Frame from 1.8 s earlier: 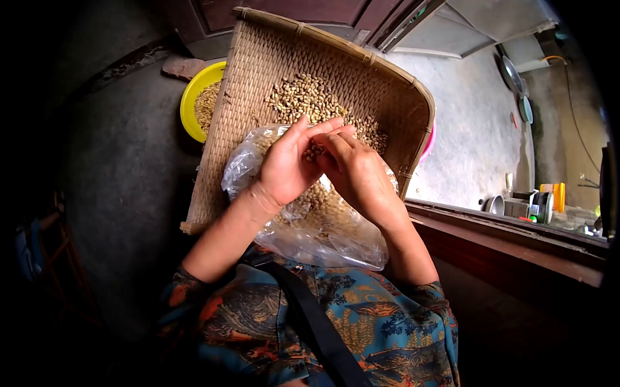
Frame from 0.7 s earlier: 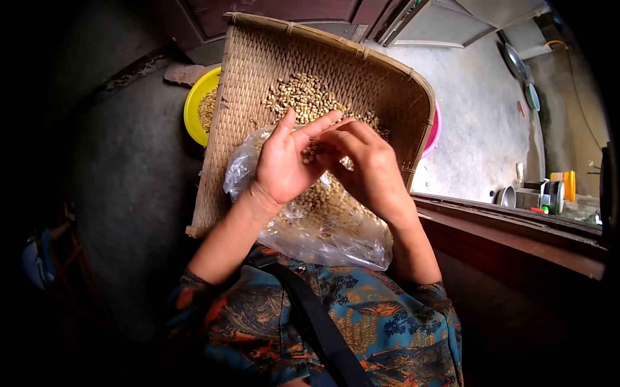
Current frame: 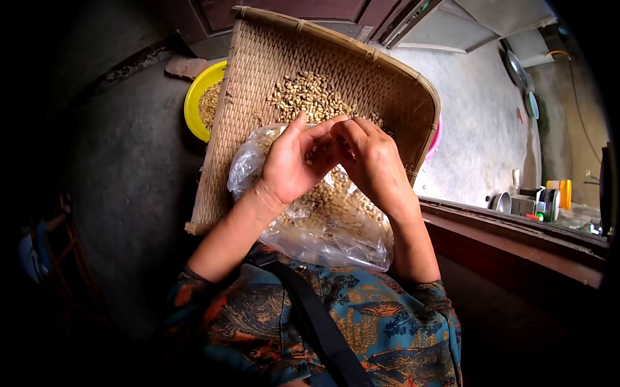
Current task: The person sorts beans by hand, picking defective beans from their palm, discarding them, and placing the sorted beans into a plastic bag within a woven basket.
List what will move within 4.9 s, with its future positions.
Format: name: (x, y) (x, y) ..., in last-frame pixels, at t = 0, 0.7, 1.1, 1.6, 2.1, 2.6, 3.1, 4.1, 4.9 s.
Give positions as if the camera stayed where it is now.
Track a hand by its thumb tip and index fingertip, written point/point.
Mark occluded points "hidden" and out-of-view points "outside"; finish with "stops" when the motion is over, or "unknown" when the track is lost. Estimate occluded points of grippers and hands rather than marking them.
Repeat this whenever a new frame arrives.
clear plastic bag of beans: (318, 205) (318, 205) (318, 205) (318, 205) (319, 193) (318, 188) (315, 187) (313, 190) (322, 195)
small handful of soybeans: (313, 153) (324, 148) (330, 145) (337, 143) hidden hidden hidden hidden hidden
large handful of soybeans: hidden hidden hidden hidden hidden hidden hidden (289, 218) (332, 129)
left hand: (298, 112)/(344, 119) (308, 115)/(352, 125) (302, 107)/(351, 118) (311, 110)/(354, 121) (328, 125)/(340, 136) (303, 187)/(293, 181) (315, 191)/(308, 188) (302, 185)/(307, 216) (328, 101)/(359, 98)
right hand: (339, 147)/(342, 137) (329, 162)/(326, 152) (460, 127)/(464, 116) (336, 165)/(341, 158) (337, 230)/(338, 198) (400, 160)/(407, 161) (382, 178)/(386, 179) (347, 213)/(348, 205) (376, 154)/(381, 144)

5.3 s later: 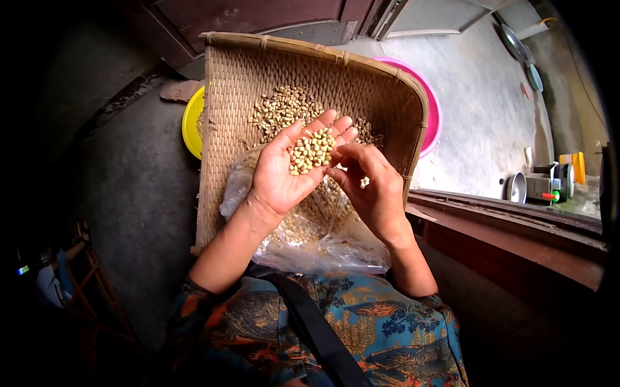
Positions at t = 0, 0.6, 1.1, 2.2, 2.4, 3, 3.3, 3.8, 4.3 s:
large handful of soybeans: (311, 152) (302, 151) (291, 156) (299, 175) (307, 172) (313, 174) (318, 177) (308, 168) (302, 167)
small bunch of soybeans: hidden hidden hidden (332, 153) (346, 141) (358, 130) (355, 131) (357, 130) hidden
left hand: (298, 122)/(334, 112) (291, 124)/(316, 112) (285, 130)/(302, 120) (294, 143)/(311, 135) (302, 147)/(320, 142) (313, 138)/(325, 154) (329, 144)/(347, 153) (314, 139)/(331, 145) (311, 138)/(331, 135)
right hand: (332, 174)/(340, 151) (311, 159)/(316, 133) (305, 154)/(305, 139) (377, 123)/(320, 118) (393, 119)/(338, 107) (405, 114)/(358, 96) stops

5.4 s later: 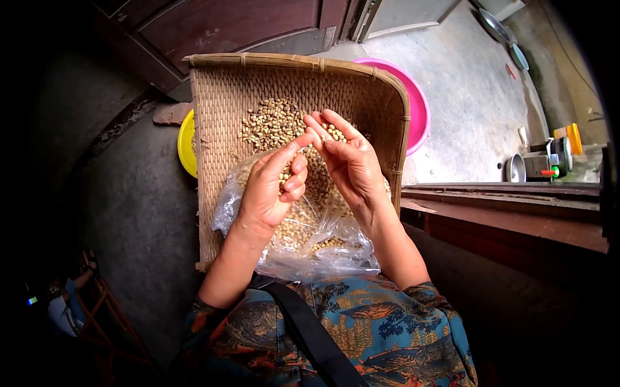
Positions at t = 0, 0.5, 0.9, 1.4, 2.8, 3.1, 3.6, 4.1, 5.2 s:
large handful of soybeans: (285, 176) (270, 172) (272, 172) (273, 172) (279, 176) (279, 178) (283, 176) (299, 178) (278, 177)
small bunch of soybeans: (334, 133) (331, 127) (326, 130) (334, 144) (343, 151) (346, 146) (423, 118) (360, 148) hidden
left hand: (291, 146)/(310, 139) (272, 142)/(290, 132) (274, 143)/(294, 133) (276, 144)/(292, 136) (281, 150)/(297, 143) (281, 151)/(297, 144) (288, 151)/(301, 145) (305, 148)/(320, 152) (282, 149)/(296, 149)
right hand: (327, 140)/(324, 112) (323, 129)/(317, 109) (320, 132)/(312, 114) (360, 127)/(325, 115) (360, 143)/(332, 116) (357, 148)/(337, 116) (427, 124)/(424, 94) (371, 152)/(349, 119) (449, 101)/(450, 73)

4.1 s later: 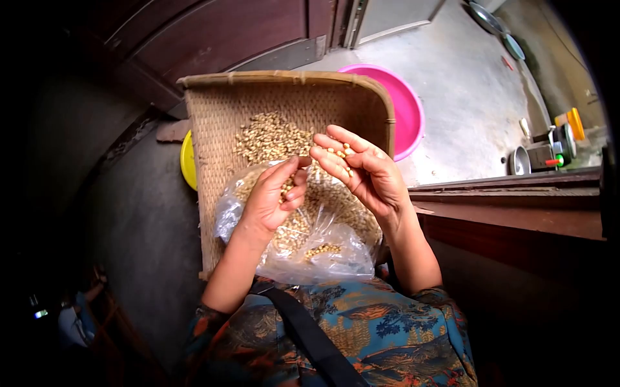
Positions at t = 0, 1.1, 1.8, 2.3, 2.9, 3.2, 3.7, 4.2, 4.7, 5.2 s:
large handful of soybeans: (287, 188) (269, 188) (271, 187) (279, 202) (272, 204) (268, 204) (266, 199) (267, 197) (260, 196) (268, 196)
small bunch of soybeans: (341, 155) hidden (431, 110) (397, 122) (334, 148) (335, 148) (376, 135) (417, 124) (455, 115) hidden
left hand: (291, 159)/(305, 162) (271, 161)/(285, 160) (273, 162)/(285, 161) (281, 168)/(296, 183) (276, 174)/(295, 177) (272, 174)/(290, 176) (267, 170)/(285, 171) (269, 168)/(285, 170) (259, 171)/(274, 172) (264, 168)/(278, 171)
right hand: (351, 159)/(330, 128) (435, 99)/(434, 71) (455, 97)/(428, 73) unknown

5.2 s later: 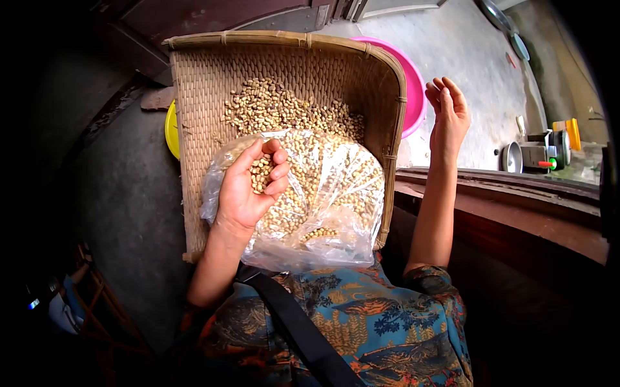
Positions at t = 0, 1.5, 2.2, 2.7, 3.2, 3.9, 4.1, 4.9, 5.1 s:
large handful of soybeans: (261, 173) (266, 166) (269, 153) (266, 160) (278, 146) (283, 150) (284, 150) (250, 152) (251, 153)
pinch of soybeans: hidden hidden hidden hidden (353, 110) (391, 107) (393, 107) (337, 152) (337, 153)
left hand: (256, 141)/(274, 144) (249, 133)/(288, 117) (255, 124)/(285, 113) (259, 130)/(286, 119) (267, 116)/(301, 103) (272, 118)/(307, 108) (272, 118)/(308, 108) (235, 127)/(262, 110) (234, 128)/(262, 110)
right hand: (446, 88)/(442, 78) (293, 161)/(287, 139) (294, 146)/(287, 124) (290, 151)/(288, 137) (356, 98)/(348, 100) (396, 96)/(386, 95) (397, 98)/(389, 98) (350, 102)/(300, 101) (360, 101)/(298, 98)

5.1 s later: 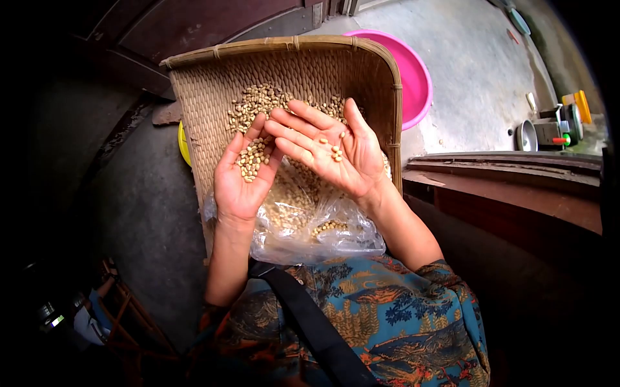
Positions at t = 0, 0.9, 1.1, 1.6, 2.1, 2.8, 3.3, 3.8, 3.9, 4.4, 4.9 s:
large handful of soybeans: (254, 158) (269, 157) (275, 160) (284, 165) (283, 164) (275, 165) (275, 167) (276, 165) (276, 167) (275, 172) (279, 175)
a few soybeans: hidden hidden hidden hidden (368, 111) (351, 134) (362, 136) hidden hidden hidden hidden
left hand: (235, 136)/(258, 116) (244, 128)/(284, 111) (251, 129)/(294, 113) (266, 131)/(309, 122) (266, 130)/(307, 119) (254, 135)/(295, 122) (255, 135)/(296, 121) (252, 133)/(294, 120) (252, 133)/(296, 120) (252, 138)/(294, 124) (257, 140)/(297, 129)
right hand: (352, 95)/(289, 101) (405, 83)/(414, 66) (303, 149)/(297, 131) (356, 110)/(355, 101) (375, 106)/(363, 108) (384, 101)/(324, 103) (372, 120)/(335, 103) (453, 81)/(464, 51) (437, 77)/(443, 54) (298, 159)/(291, 147) (302, 159)/(287, 144)

